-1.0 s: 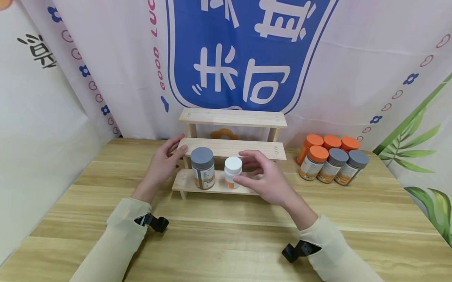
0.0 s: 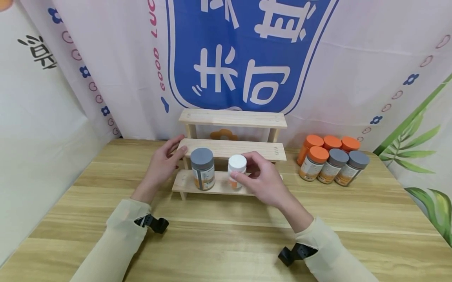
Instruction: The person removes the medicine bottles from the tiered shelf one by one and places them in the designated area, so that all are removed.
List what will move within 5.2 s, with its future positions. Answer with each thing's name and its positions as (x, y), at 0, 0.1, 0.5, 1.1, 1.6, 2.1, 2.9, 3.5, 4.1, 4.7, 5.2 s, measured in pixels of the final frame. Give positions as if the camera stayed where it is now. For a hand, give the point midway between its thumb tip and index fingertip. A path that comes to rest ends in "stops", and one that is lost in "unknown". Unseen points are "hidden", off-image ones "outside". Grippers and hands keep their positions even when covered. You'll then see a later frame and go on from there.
small white medicine bottle: (237, 171) (239, 170) (255, 167) (285, 167) (305, 173) (314, 180) stops
right hand: (228, 167) (231, 165) (247, 162) (278, 162) (298, 167) (307, 173) (316, 164) (260, 160) (215, 164) (194, 165) (194, 162)

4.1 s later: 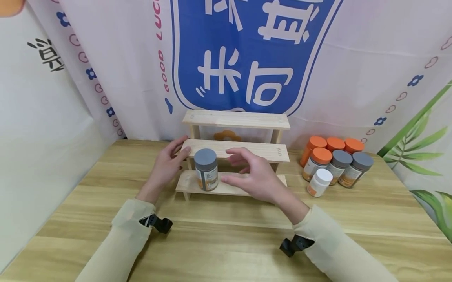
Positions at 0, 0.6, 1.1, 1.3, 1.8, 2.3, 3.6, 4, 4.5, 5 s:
large medicine bottle with gray cap: (206, 169) (206, 170) (208, 170) (212, 168) (243, 162) (275, 161) (355, 161) (356, 171) (346, 184) (343, 185)
right hand: (218, 165) (197, 165) (197, 163) (202, 161) (233, 155) (266, 153) (351, 151) (349, 163) (340, 174) (339, 174)

